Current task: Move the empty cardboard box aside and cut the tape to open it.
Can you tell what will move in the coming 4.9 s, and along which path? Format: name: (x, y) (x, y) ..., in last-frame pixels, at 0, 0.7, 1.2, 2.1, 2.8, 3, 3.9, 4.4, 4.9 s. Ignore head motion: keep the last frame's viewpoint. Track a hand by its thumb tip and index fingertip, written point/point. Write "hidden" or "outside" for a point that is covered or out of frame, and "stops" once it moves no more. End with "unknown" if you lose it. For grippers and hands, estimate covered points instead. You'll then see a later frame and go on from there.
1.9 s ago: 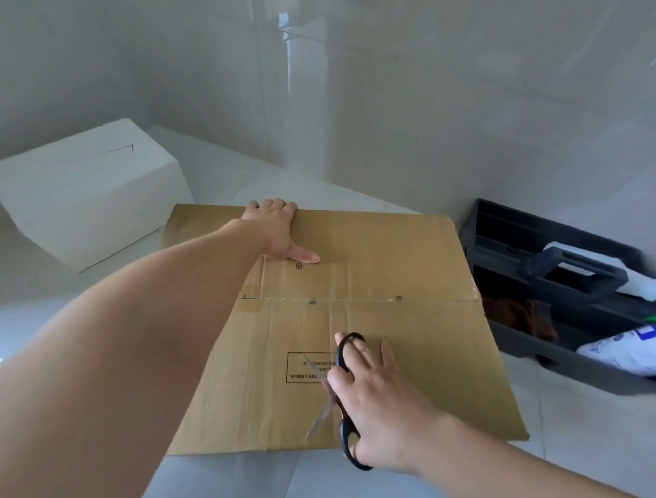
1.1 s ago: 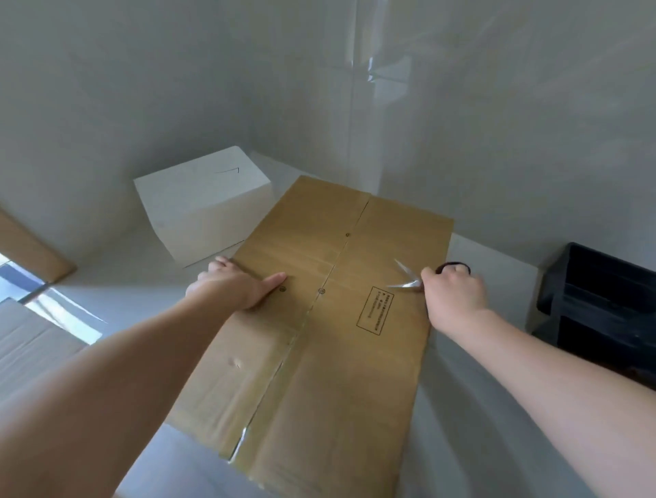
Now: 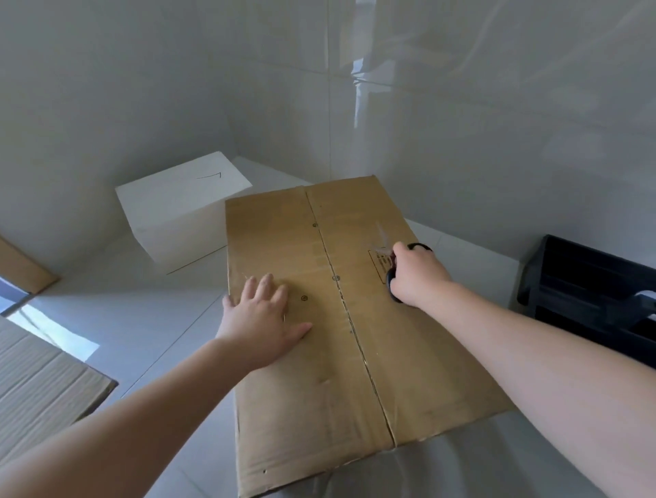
large brown cardboard box: (343, 306) (333, 304) (328, 304) (313, 343) (333, 303) (335, 302) stops
black-handled scissors: (394, 261) (430, 338) (447, 378) (459, 346) (517, 387) (507, 383) (493, 369) (489, 379) (477, 365)
left hand: (309, 320)/(283, 286) (362, 324)/(349, 327) (377, 341)/(350, 336) (397, 393)/(360, 380) (404, 330)/(376, 335) (402, 324)/(380, 335) (426, 331)/(404, 348) (428, 327)/(395, 345) (431, 321)/(394, 337)
right hand: (395, 273)/(398, 262) (400, 363)/(426, 336) (403, 386)/(448, 350) (447, 379)/(453, 330) (520, 406)/(501, 376) (512, 398)/(494, 371) (499, 382)/(490, 356) (498, 390)/(484, 371) (491, 360)/(467, 350)

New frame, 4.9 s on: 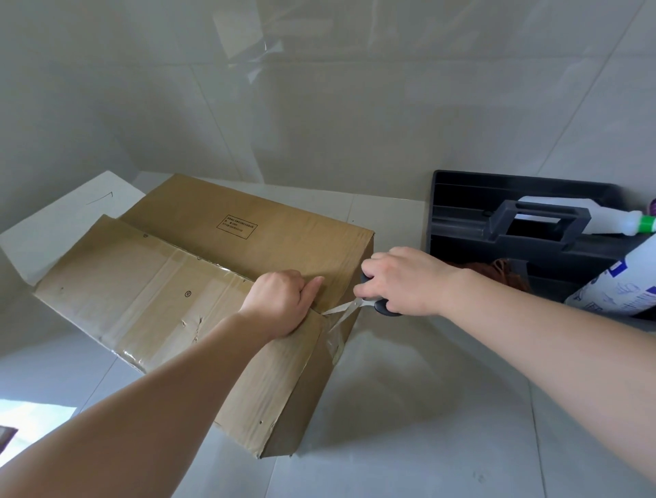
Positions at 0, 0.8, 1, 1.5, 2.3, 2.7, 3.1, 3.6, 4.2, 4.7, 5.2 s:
large brown cardboard box: (228, 284) (228, 285) (228, 285) (225, 285) (221, 281) (221, 282) (223, 280) (225, 282) (222, 288) (204, 317) (192, 325)
black-handled scissors: (366, 301) (365, 310) (367, 314) (367, 315) (388, 316) (387, 308) (387, 304) (386, 310) (386, 307) (384, 303) (348, 299)
left hand: (318, 275)/(294, 300) (320, 278)/(294, 301) (320, 277)/(294, 300) (317, 273)/(290, 299) (325, 327)/(311, 296) (321, 314)/(297, 297) (324, 317)/(304, 298) (302, 299)/(290, 310) (277, 285)/(273, 284) (216, 493)/(212, 424) (256, 368)/(242, 346)
right hand: (374, 292)/(358, 290) (366, 321)/(344, 299) (364, 329)/(350, 305) (393, 307)/(384, 314) (384, 331)/(391, 308) (384, 321)/(382, 297) (389, 316)/(381, 294) (384, 336)/(397, 322) (387, 320)/(379, 301) (385, 318)/(376, 295) (349, 316)/(359, 302)

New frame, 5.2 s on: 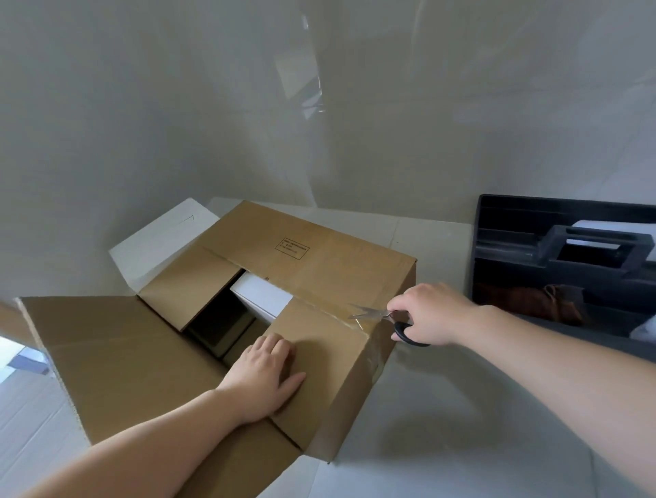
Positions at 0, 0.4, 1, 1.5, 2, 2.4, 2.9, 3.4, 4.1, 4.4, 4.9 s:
large brown cardboard box: (256, 329) (254, 320) (258, 322) (258, 317) (258, 317) (258, 317) (261, 313) (261, 311) (254, 315) stops
black-handled scissors: (390, 315) (413, 330) (401, 356) (396, 360) (398, 361) (410, 364) (406, 361) (413, 340) (400, 301) (389, 307) (383, 305)
left hand: (307, 370)/(295, 350) (326, 296)/(321, 302) (354, 297)/(358, 313) (358, 298)/(360, 314) (358, 300)/(359, 309) (356, 298)/(359, 307) (358, 254)/(356, 266) (357, 255)/(360, 274) (337, 292)/(351, 270) (335, 286)/(348, 269) (336, 282)/(348, 269)
right hand: (390, 330)/(399, 319) (418, 337)/(409, 326) (418, 378)/(420, 372) (386, 371)/(403, 371) (388, 371)/(400, 377) (392, 371)/(422, 371) (391, 372)/(425, 382) (425, 352)/(426, 354) (409, 311)/(410, 309) (396, 316)/(406, 318) (386, 312)/(384, 307)

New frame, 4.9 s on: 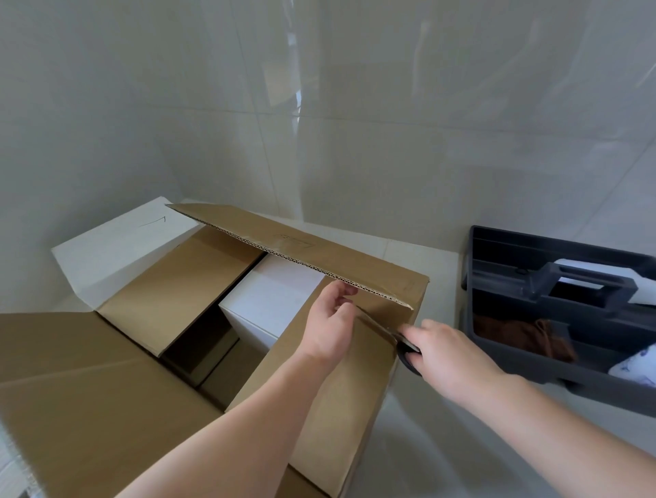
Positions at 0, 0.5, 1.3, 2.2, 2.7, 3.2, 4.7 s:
large brown cardboard box: (249, 341) (249, 342) (258, 349) (251, 359) (243, 341) (257, 334) (277, 312)
black-handled scissors: (398, 337) (419, 358) (456, 440) (429, 427) (429, 427) hidden hidden
left hand: (349, 308)/(360, 294) (356, 286)/(361, 294) (356, 304)/(363, 314) (348, 295)/(347, 288) (253, 307)/(257, 291) (234, 305)/(239, 287) (194, 340)/(125, 340)
right hand: (401, 345)/(398, 339) (435, 369)/(431, 367) (468, 459)/(469, 453) (369, 335)/(353, 304) (345, 260)/(335, 213) (323, 242)/(321, 193) (325, 234)/(335, 237)

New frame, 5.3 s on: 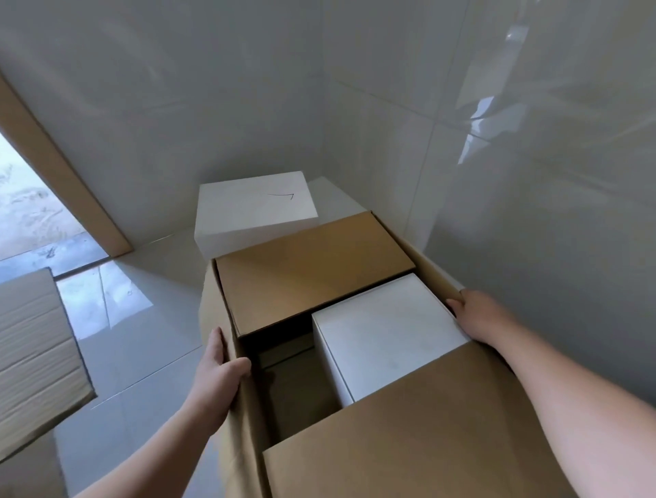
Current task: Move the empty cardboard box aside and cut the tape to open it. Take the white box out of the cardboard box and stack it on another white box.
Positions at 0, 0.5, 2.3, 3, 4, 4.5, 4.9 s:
large brown cardboard box: (343, 365) (345, 362) hidden (335, 390) (356, 453) (337, 408) (337, 408)
plain white box: (390, 339) (390, 339) (390, 339) (390, 339) (390, 339) (413, 481) (383, 463)
right hand: (450, 297)/(458, 311) (443, 305)/(455, 291) unknown

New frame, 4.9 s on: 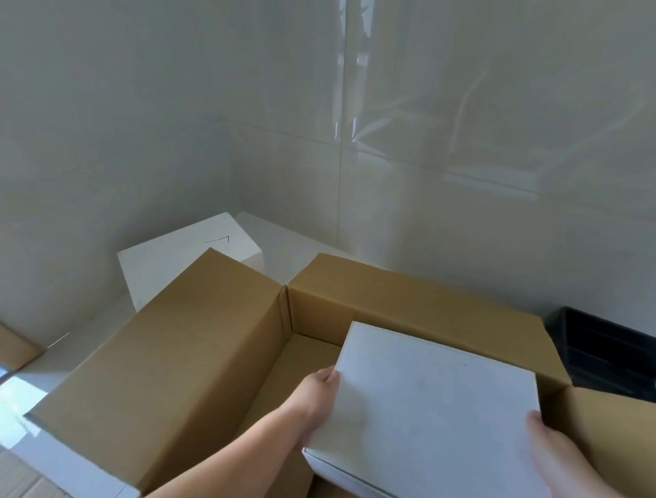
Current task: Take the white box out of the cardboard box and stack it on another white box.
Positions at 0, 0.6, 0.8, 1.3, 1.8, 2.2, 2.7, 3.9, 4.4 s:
plain white box: (430, 419) (431, 434) (433, 437) (387, 382) (228, 280) (105, 261) (63, 226) (117, 160) (116, 176)
left hand: (336, 369)/(342, 367) (329, 359)/(340, 360) (327, 361)/(340, 362) (269, 299)/(283, 318) (150, 255)/(143, 266) (150, 282)/(131, 271) (164, 281)/(141, 252) (111, 192)/(103, 184) (125, 226)/(112, 213)

